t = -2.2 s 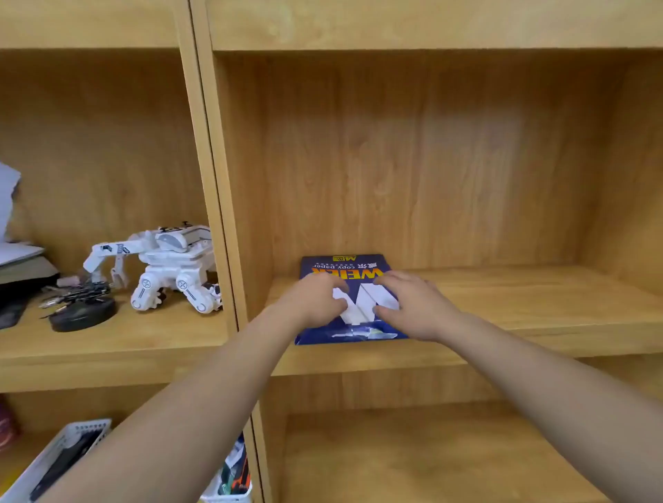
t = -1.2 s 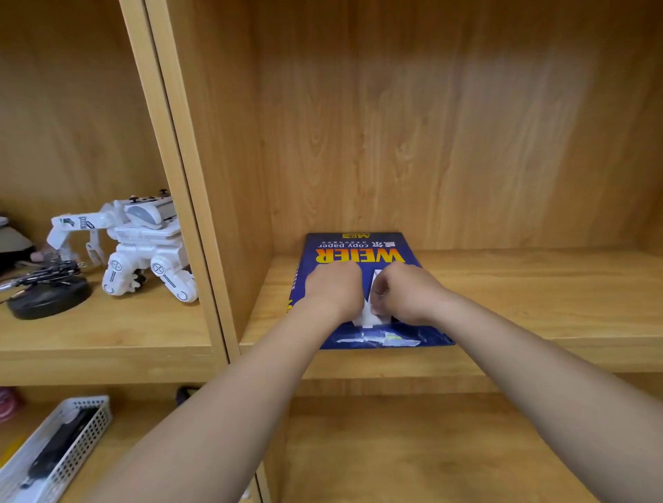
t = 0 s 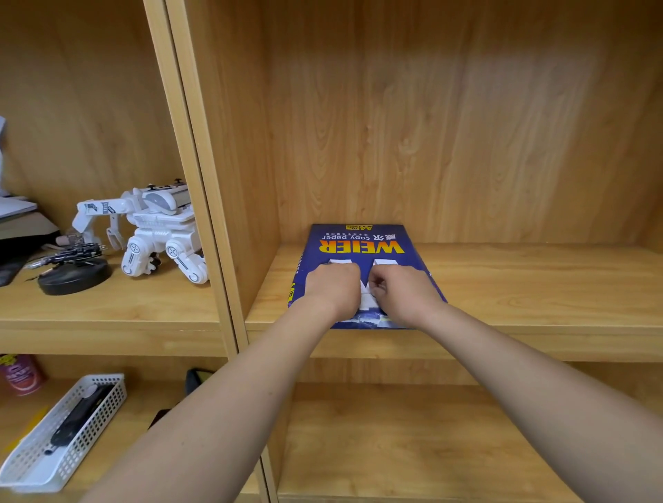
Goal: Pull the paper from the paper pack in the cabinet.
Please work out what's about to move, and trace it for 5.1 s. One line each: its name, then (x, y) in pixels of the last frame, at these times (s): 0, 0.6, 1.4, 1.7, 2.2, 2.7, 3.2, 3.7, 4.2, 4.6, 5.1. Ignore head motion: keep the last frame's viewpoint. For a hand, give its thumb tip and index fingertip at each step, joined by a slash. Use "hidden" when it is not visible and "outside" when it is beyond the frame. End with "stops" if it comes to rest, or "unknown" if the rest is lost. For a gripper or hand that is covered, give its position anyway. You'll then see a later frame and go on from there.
blue copy paper pack: (364, 270) (364, 271) (366, 272) (364, 272) (367, 274) (368, 284) (367, 283) (363, 280) (356, 284) (351, 281) (354, 273)
left hand: (340, 285)/(343, 288) (338, 290)/(345, 294) (342, 292)/(348, 296) (344, 300)/(349, 310) (356, 338)/(359, 340) (355, 395)/(351, 396) (339, 413)/(339, 413) (313, 311)/(308, 315) (304, 339)/(305, 327) (312, 333)/(318, 303) (325, 332)/(327, 297)
right hand: (383, 282)/(376, 292) (380, 293)/(375, 299) (385, 298)/(375, 300) (386, 303)/(380, 312) (388, 345)/(390, 349) (393, 443)/(379, 397) (438, 393)/(426, 363) (423, 309)/(437, 285) (415, 349)/(424, 332) (419, 343)/(419, 304) (432, 329)/(424, 295)

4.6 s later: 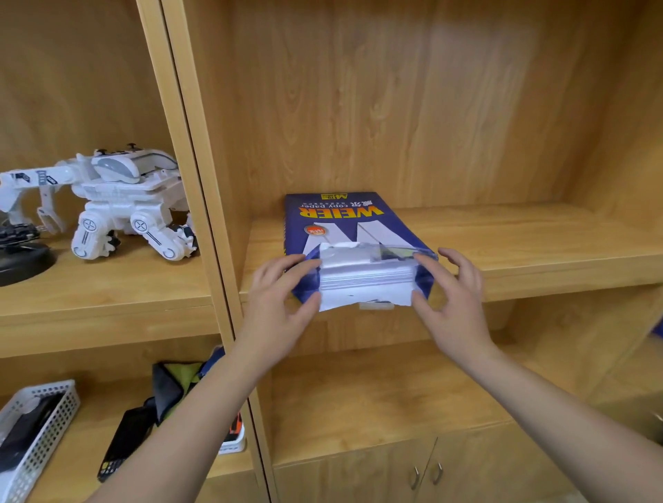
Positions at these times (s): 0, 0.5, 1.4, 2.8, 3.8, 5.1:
left hand: (317, 294)/(319, 264) (329, 292)/(325, 258) (292, 282)/(309, 264) (345, 278)/(348, 269) (347, 273)/(346, 263) (340, 267)/(350, 263)
right hand: (417, 292)/(414, 257) (427, 278)/(417, 248) (429, 276)/(416, 252) (403, 279)/(396, 277) (394, 269)/(394, 269) (395, 266)/(394, 263)

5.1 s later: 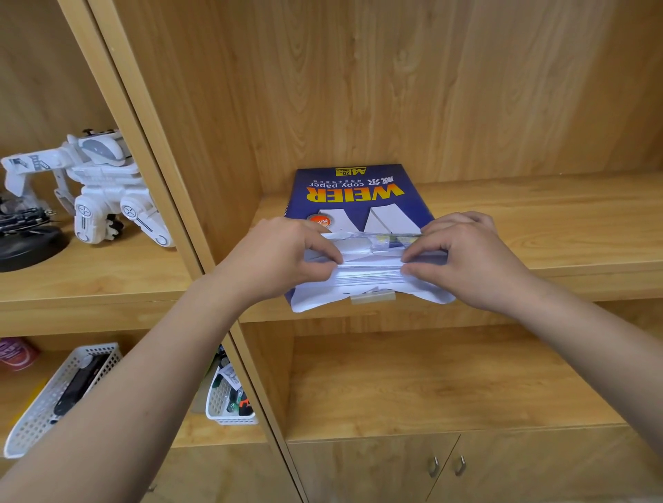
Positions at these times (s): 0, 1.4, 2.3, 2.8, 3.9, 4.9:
stack of white paper sheets: hidden (370, 262) (372, 256) (376, 270) (424, 346) (389, 487)
left hand: (334, 264)/(346, 259) (350, 269)/(345, 256) (342, 264)/(343, 262) (330, 271)/(332, 269) (326, 308)/(359, 294) (283, 448)/(284, 481)
right hand: (402, 264)/(402, 259) (405, 250)/(405, 256) (414, 253)/(410, 258) (425, 265)/(419, 270) (552, 392)/(546, 383) (528, 476)/(464, 418)

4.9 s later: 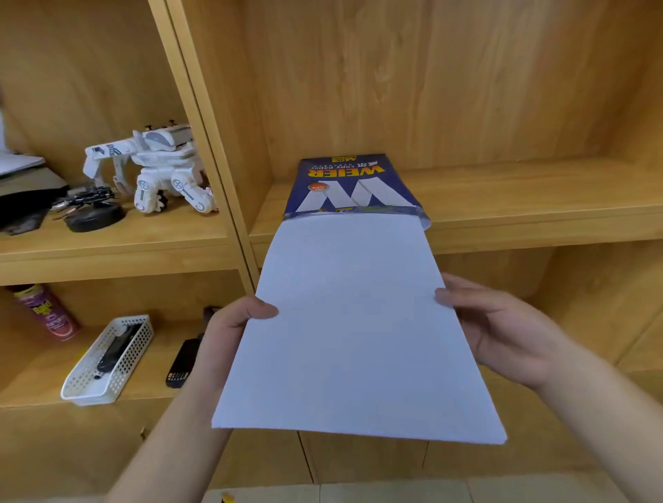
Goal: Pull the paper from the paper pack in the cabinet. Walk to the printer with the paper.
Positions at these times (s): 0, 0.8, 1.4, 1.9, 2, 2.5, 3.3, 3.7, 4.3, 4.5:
stack of white paper sheets: (355, 316) outside outside hidden hidden hidden hidden hidden hidden hidden
left hand: (292, 295)/(292, 320) outside/(273, 434) outside unknown
right hand: (433, 300)/(402, 280) outside unknown

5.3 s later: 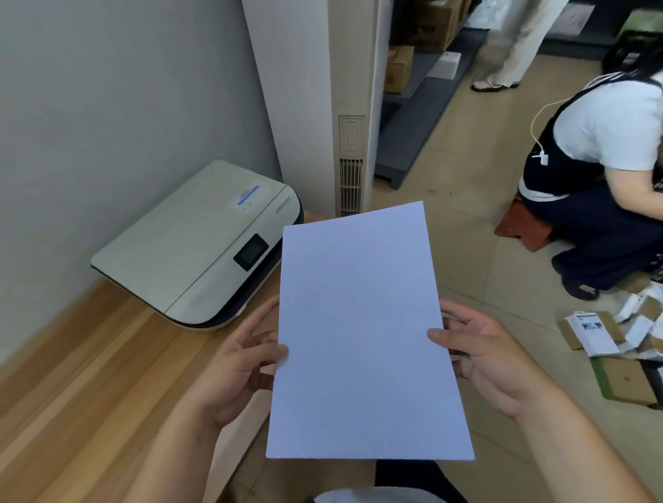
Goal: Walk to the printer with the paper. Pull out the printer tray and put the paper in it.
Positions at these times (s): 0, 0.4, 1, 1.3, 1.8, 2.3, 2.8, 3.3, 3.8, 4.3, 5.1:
stack of white paper sheets: (363, 332) (384, 246) (367, 211) (368, 203) (364, 195) (376, 188) (371, 185) (365, 189) (380, 190) (387, 193) (394, 193)
printer paper tray: hidden hidden hidden (262, 285) (263, 284) (273, 273) (274, 278) (273, 279) (282, 278) (309, 289) (283, 264)
left hand: (287, 353)/(285, 298) (314, 277)/(307, 266) (294, 297)/(285, 285) (295, 296)/(285, 275) (300, 288)/(283, 269) (303, 278)/(276, 263) (302, 279)/(283, 274) (302, 276)/(281, 264) (313, 277)/(297, 273) (363, 304)/(345, 296) (359, 273)/(345, 278)
right hand: (429, 333)/(416, 302) (427, 237)/(412, 224) (399, 207)/(388, 199) (395, 201)/(387, 191) (389, 188)/(379, 180) (397, 178)/(387, 173) (390, 177)/(380, 170) (385, 179)/(375, 172) (399, 180)/(387, 174) (405, 186)/(393, 177) (414, 181)/(399, 176)

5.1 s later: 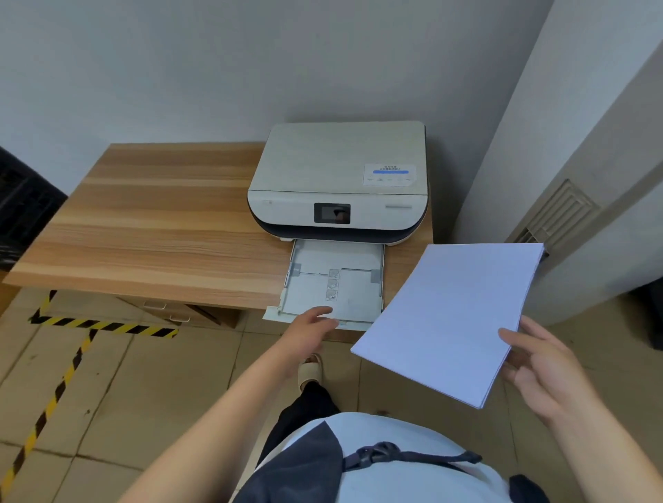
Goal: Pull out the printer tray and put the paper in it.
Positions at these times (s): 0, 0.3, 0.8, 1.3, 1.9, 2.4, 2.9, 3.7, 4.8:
stack of white paper sheets: (459, 314) (401, 306) (340, 309) (320, 307) (326, 307) (325, 308) (324, 303) (330, 276) (331, 269)
printer paper tray: (334, 284) (334, 284) (334, 284) (334, 284) (334, 284) (334, 284) (334, 284) (334, 284) (307, 259)
left hand: (335, 319)/(333, 309) (311, 328)/(317, 318) (278, 326)/(287, 308) (265, 328)/(272, 307) (278, 341)/(283, 322) (274, 353)/(283, 323) (275, 353)/(283, 317) (286, 310)/(285, 283) (292, 304)/(285, 275)
right hand: (498, 335)/(493, 308) (447, 320)/(439, 296) (382, 322)/(376, 300) (359, 311)/(357, 301) (365, 366)/(368, 348) (366, 368)/(368, 347) (362, 367)/(367, 347) (367, 327)/(374, 312) (367, 310)/(380, 281)

